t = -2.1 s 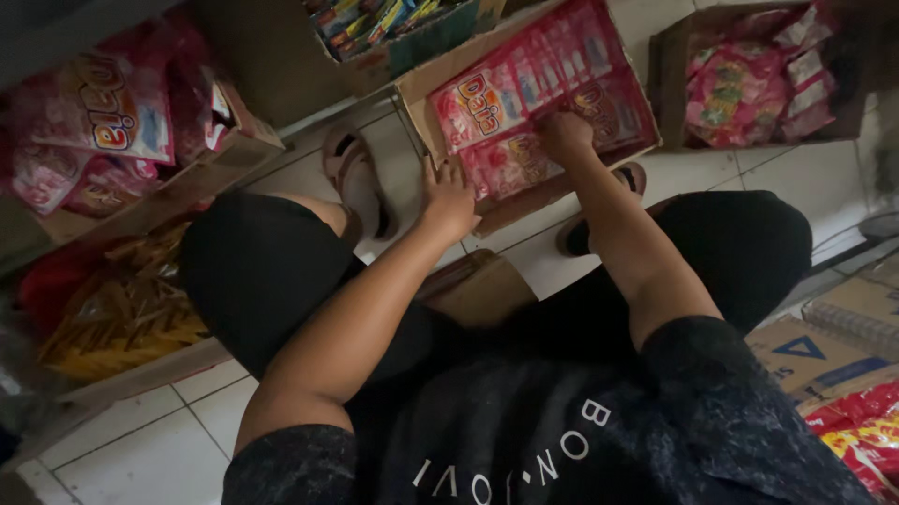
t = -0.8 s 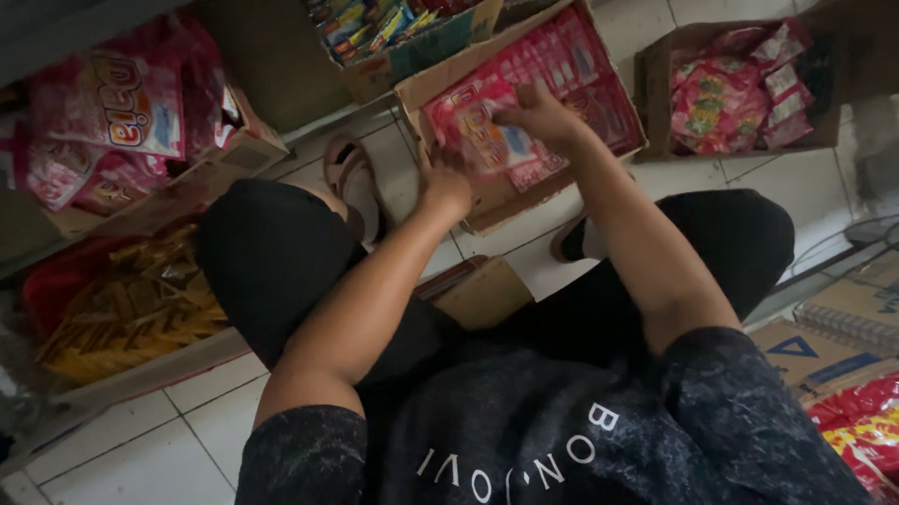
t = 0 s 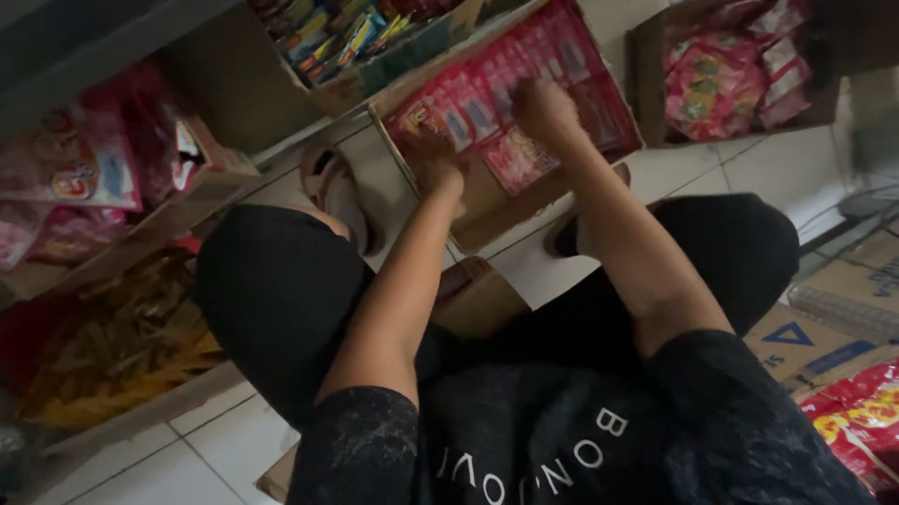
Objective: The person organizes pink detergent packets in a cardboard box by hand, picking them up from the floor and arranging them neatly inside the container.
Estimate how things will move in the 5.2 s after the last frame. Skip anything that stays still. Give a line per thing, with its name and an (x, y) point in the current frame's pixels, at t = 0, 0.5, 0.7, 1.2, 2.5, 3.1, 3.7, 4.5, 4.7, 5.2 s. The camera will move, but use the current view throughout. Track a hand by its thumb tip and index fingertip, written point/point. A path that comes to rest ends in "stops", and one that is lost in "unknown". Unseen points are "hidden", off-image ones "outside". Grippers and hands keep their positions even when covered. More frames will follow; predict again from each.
pink Daia detergent packet: (435, 123) (428, 114) (434, 107) (444, 106) hidden hidden hidden hidden hidden hidden
pink Daia detergent packet: (517, 157) (517, 153) (524, 147) (538, 111) (427, 108) (461, 100) (461, 100) hidden hidden hidden
pink Daia detergent packet: hidden hidden hidden (563, 136) (563, 136) (581, 120) (555, 117) (459, 90) (430, 86) (421, 82)
left hand: (458, 163)/(426, 130) (452, 128)/(412, 103) (477, 129)/(416, 97) (456, 86)/(424, 85) (462, 96)/(420, 96) (505, 177)/(488, 142) (510, 173)/(498, 128) (480, 181)/(452, 132) (465, 176)/(425, 125) (458, 170)/(432, 126)
right hand: (516, 101)/(515, 95) (556, 139)/(561, 126) (559, 145)/(558, 132) (549, 118)/(559, 100) (603, 105)/(615, 89) (591, 115)/(602, 100) (568, 130)/(566, 129) (481, 97)/(488, 85) (448, 101)/(460, 88) (427, 102)/(425, 95)

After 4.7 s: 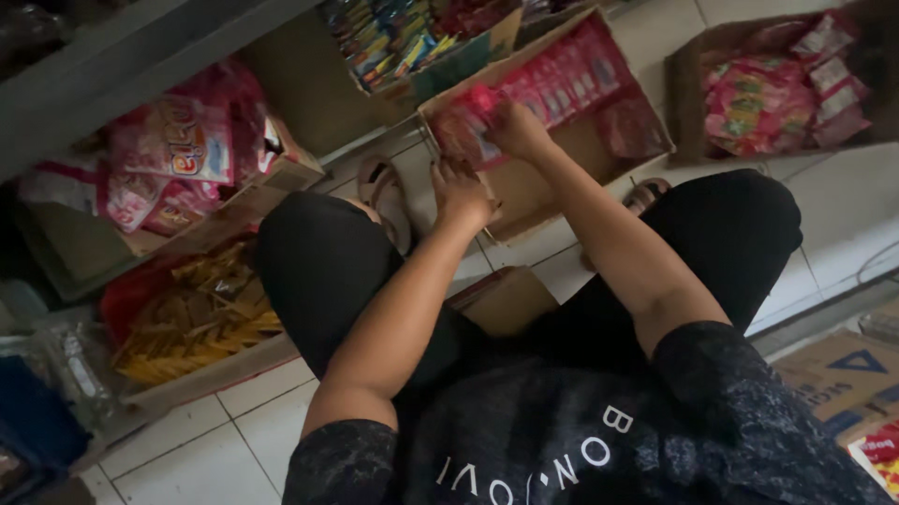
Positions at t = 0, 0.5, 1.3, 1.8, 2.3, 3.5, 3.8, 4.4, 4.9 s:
pink Daia detergent packet: (468, 123) (460, 122) (480, 120) (471, 116) (479, 117) (491, 122) (469, 119) stops
left hand: (500, 205)/(463, 159) (494, 200)/(470, 160) (496, 161)/(467, 99) (484, 129)/(438, 96) (501, 153)/(475, 115) (504, 137)/(451, 107) (491, 127)/(445, 107) (480, 133)/(438, 108) (491, 129)/(430, 111)
right hand: (485, 136)/(496, 125) (466, 138)/(464, 131) (506, 116)/(505, 106) (478, 136)/(483, 135) (500, 134)/(497, 125) (534, 101)/(553, 81) (482, 139)/(483, 134) (501, 150)/(487, 135) (516, 134)/(523, 134)

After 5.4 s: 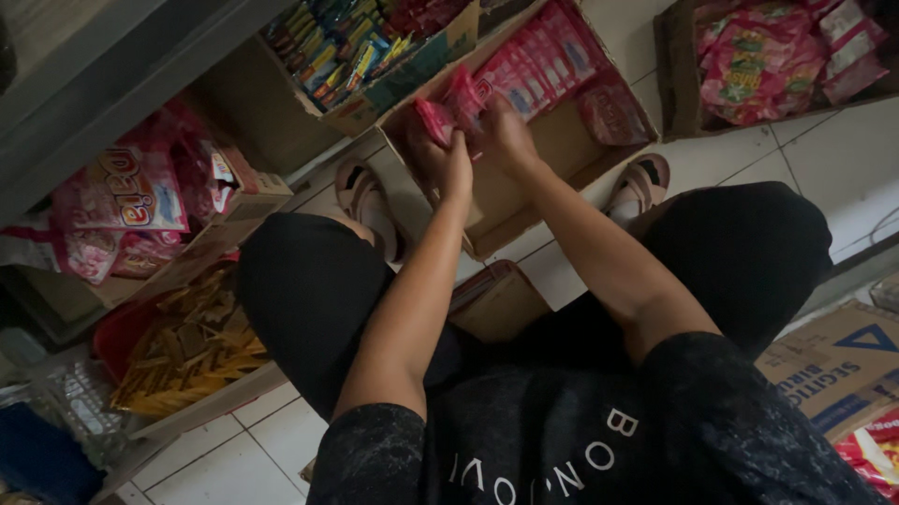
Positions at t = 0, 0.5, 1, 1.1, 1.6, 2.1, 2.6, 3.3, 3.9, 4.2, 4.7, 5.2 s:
pink Daia detergent packet: (434, 122) (452, 119) (430, 130) (430, 130) (427, 126) (432, 138) (428, 139) (428, 139) hidden hidden hidden hidden
pink Daia detergent packet: (612, 114) (612, 114) (612, 114) (612, 114) (612, 114) (605, 119) (600, 122) (573, 116) (434, 165) (432, 165) (427, 156) (446, 172)
left hand: (458, 133)/(425, 119) (439, 119)/(418, 116) (443, 137)/(420, 123) (442, 139)/(421, 123) (441, 125)/(430, 122) (473, 115)/(446, 111) (498, 160)/(471, 129) (488, 152)/(465, 133) (413, 147)/(401, 130) (439, 145)/(415, 138) (472, 157)/(435, 139) (485, 154)/(457, 152)
right hand: (481, 123)/(485, 112) (475, 108)/(481, 94) (474, 124)/(470, 113) (474, 128)/(469, 117) (477, 121)/(482, 107) (573, 104)/(579, 76) (594, 105)/(623, 103) (600, 71)/(591, 56) (455, 130)/(448, 118) (460, 134)/(452, 115) (479, 133)/(497, 82) (579, 163)/(593, 117)

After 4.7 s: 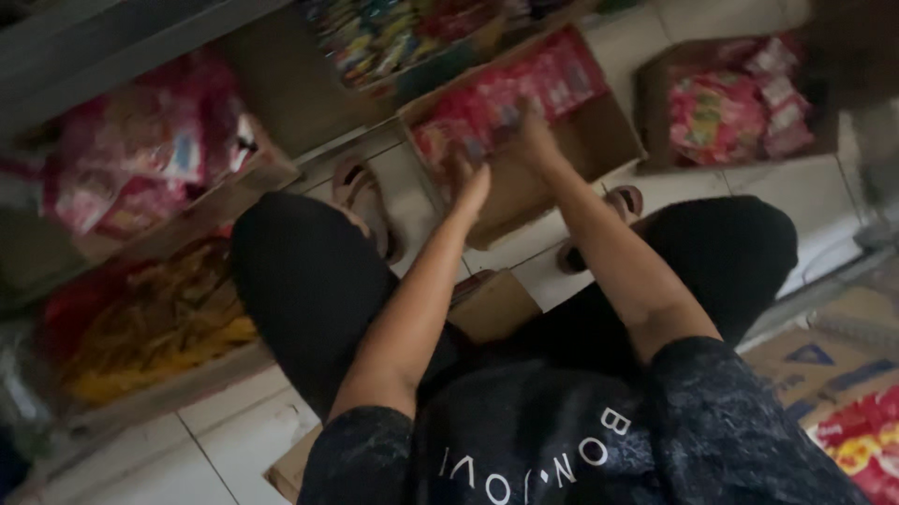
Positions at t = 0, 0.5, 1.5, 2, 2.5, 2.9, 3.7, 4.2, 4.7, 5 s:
pink Daia detergent packet: (447, 143) (462, 159) (479, 136) stops
cardboard box of loose pink sachets: (736, 104) (736, 104) (817, 142) (790, 142) (811, 136) (732, 156) (771, 156) stops
pink and green Rinso sachets: (711, 119) (711, 119) (711, 119) (711, 119) (711, 119) (711, 119) (674, 164) (711, 158) (604, 165) (612, 154)
left hand: (484, 155)/(452, 133) (501, 151)/(471, 148) (620, 190)/(620, 134) (622, 195)/(618, 141) (620, 199)/(619, 144) (618, 197)/(617, 143) (613, 201)/(618, 152) (623, 174)/(614, 154) (561, 156)/(573, 157) (574, 145)/(583, 137)
right hand: (496, 132)/(520, 87) (592, 167)/(611, 126) (663, 184)/(700, 165) (651, 182)/(681, 171) (673, 174)/(690, 146) (595, 225)/(596, 223) (664, 167)/(675, 165) (733, 167)/(744, 138) (646, 174)/(643, 156) (656, 164)/(653, 155)

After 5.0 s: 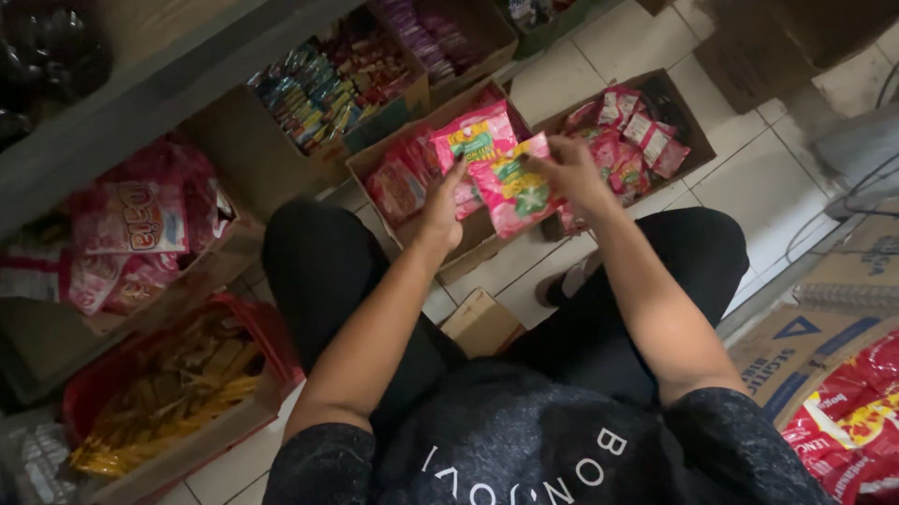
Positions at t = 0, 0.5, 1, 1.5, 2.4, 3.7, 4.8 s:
pink and green Rinso sachets: (497, 166) (512, 161) (506, 168) (499, 166) (513, 165) (494, 187) (507, 168)
left hand: (461, 164)/(469, 157) (478, 166)/(486, 154) (467, 165)/(481, 158) (455, 159)/(472, 150) (482, 164)/(482, 155) (480, 170)/(474, 160) (481, 222)/(452, 189)
right hand: (528, 163)/(526, 158) (543, 145)/(543, 128) (530, 156)/(525, 141) (529, 160)/(532, 138) (543, 154)/(541, 129) (499, 190)/(497, 163) (505, 168)/(514, 150)

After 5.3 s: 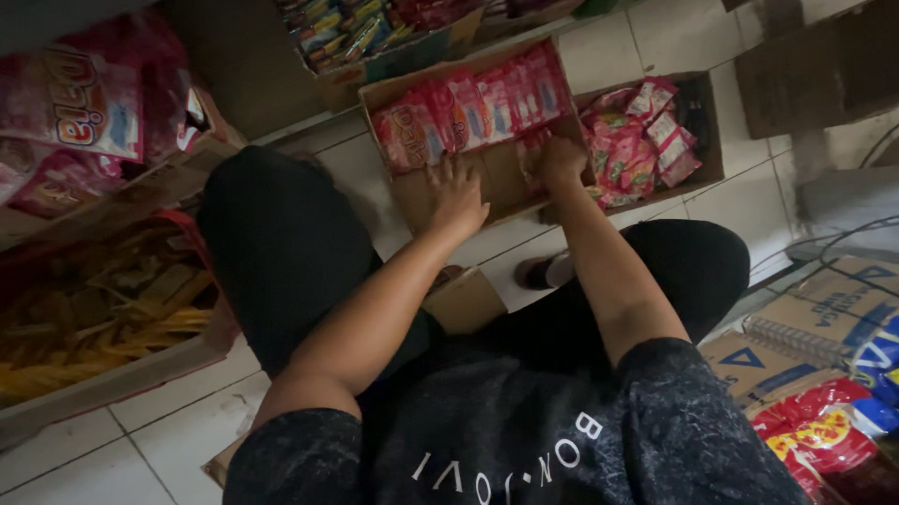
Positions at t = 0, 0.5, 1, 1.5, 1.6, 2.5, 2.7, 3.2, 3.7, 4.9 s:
pink and green Rinso sachets: (537, 159) (561, 173) (561, 173) (561, 173) (561, 173) (561, 173) (561, 173) (561, 173) hidden hidden
pink and green Rinso sachets: (625, 157) (625, 157) (625, 157) (625, 157) (625, 157) (734, 166) (722, 162) (784, 153) (711, 177) (687, 172)
left hand: (486, 207)/(471, 165) (483, 206)/(467, 168) (504, 210)/(511, 156) (559, 211)/(578, 160) (567, 209)/(588, 162) (631, 252)/(648, 225) (644, 254)/(667, 219) (599, 217)/(608, 163) (634, 229)/(650, 138) (591, 161)/(604, 139)
right hand: (533, 152)/(549, 152) (471, 141)/(478, 127) (528, 168)/(530, 151) (662, 218)/(685, 206) (644, 220)/(669, 204) (647, 192)/(686, 187) (655, 203)/(672, 192) (709, 152)/(722, 136) (669, 160)/(632, 150) (692, 143)/(708, 119)

